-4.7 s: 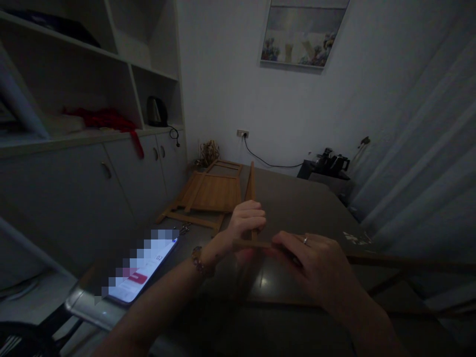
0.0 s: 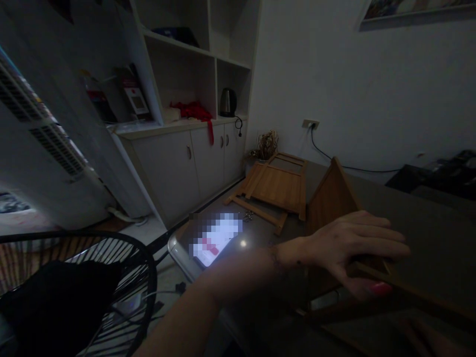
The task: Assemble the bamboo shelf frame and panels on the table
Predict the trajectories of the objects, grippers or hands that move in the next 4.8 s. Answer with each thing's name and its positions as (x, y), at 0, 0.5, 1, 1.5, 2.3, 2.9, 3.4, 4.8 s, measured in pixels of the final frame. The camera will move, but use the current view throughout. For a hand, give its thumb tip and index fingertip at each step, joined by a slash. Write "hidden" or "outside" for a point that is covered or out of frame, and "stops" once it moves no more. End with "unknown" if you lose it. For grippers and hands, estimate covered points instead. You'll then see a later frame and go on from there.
bamboo side frame: (439, 306) outside outside outside outside outside outside hidden
bamboo shelf panel: (331, 208) (333, 205) (349, 205) (361, 206) (365, 206) (364, 205) (364, 204) (386, 212)
small screw: hidden hidden hidden (397, 301) (386, 290) (394, 295) hidden hidden
left hand: (394, 300)/(375, 261) (396, 303)/(370, 264) (398, 308)/(367, 262) (396, 301)/(365, 259) (394, 301)/(365, 260) (398, 305)/(367, 262) (391, 303)/(367, 263) (425, 308)/(377, 277)

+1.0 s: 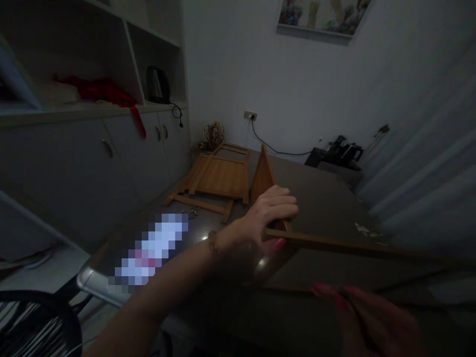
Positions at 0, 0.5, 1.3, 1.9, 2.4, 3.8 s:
bamboo side frame: (364, 250) (388, 253) (380, 251) (385, 252) (389, 254) (434, 258)
bamboo shelf panel: (263, 182) (269, 182) (271, 181) (271, 180) (271, 180) (284, 183)
left hand: (289, 253)/(279, 225) (286, 249)/(277, 224) (285, 250)/(277, 224) (286, 252)/(278, 225) (283, 252)/(278, 226) (301, 247)/(284, 235)
right hand: (332, 297)/(324, 288) (289, 263)/(291, 268) (289, 252)/(287, 254) (292, 245)/(316, 243) (292, 244)/(298, 237) (310, 244)/(305, 246)

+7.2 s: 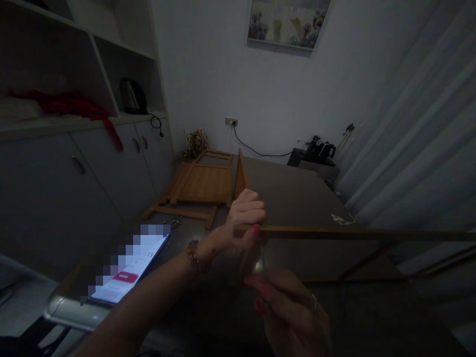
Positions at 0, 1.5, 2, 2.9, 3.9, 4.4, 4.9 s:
metal hex key: (263, 262) (257, 261) (262, 249) (257, 252) stops
right hand: (259, 296)/(261, 287) (269, 281)/(255, 286) (270, 273)/(264, 262) (253, 291)/(242, 272) (261, 276)/(256, 274) (257, 283)/(245, 280) (251, 286)/(248, 276)

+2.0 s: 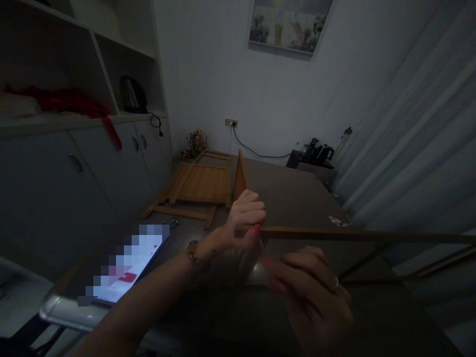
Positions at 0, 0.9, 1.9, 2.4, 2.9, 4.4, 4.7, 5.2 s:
right hand: (271, 273)/(265, 262) (253, 290)/(243, 272) (261, 275)/(257, 273) (258, 283)/(246, 279) (251, 286)/(249, 275) (267, 288)/(248, 270) (246, 298)/(248, 271) (249, 277)/(246, 270)

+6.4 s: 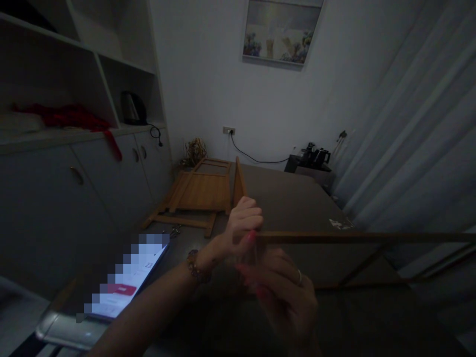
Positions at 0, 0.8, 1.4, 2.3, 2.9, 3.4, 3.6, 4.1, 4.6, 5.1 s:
right hand: (254, 286)/(239, 269) (258, 296)/(242, 289) (246, 279)/(247, 285) (264, 277)/(257, 267) (261, 294)/(246, 282) (237, 284)/(246, 284) (249, 274)/(242, 269) (273, 269)/(255, 280) (264, 282)/(263, 258) (260, 275)/(252, 266)

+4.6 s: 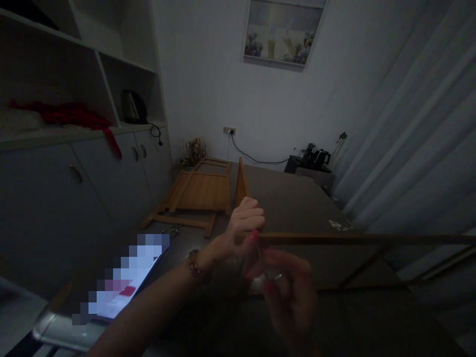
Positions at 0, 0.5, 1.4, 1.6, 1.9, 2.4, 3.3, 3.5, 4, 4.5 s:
bamboo side frame: (342, 239) (348, 239) (344, 239) (346, 239) (348, 239) (345, 240) (352, 240) stops
metal hex key: (262, 261) (259, 251) (258, 254) (258, 254) (258, 254) (261, 261) (258, 249) (258, 251) stops
right hand: (267, 283)/(265, 260) (262, 277)/(255, 268) (256, 290)/(238, 269) (251, 290)/(241, 278) (254, 277)/(247, 270) (265, 281)/(259, 262) (263, 273)/(262, 261) (264, 270)/(261, 262) (261, 270)/(245, 260) (265, 288)/(242, 265)

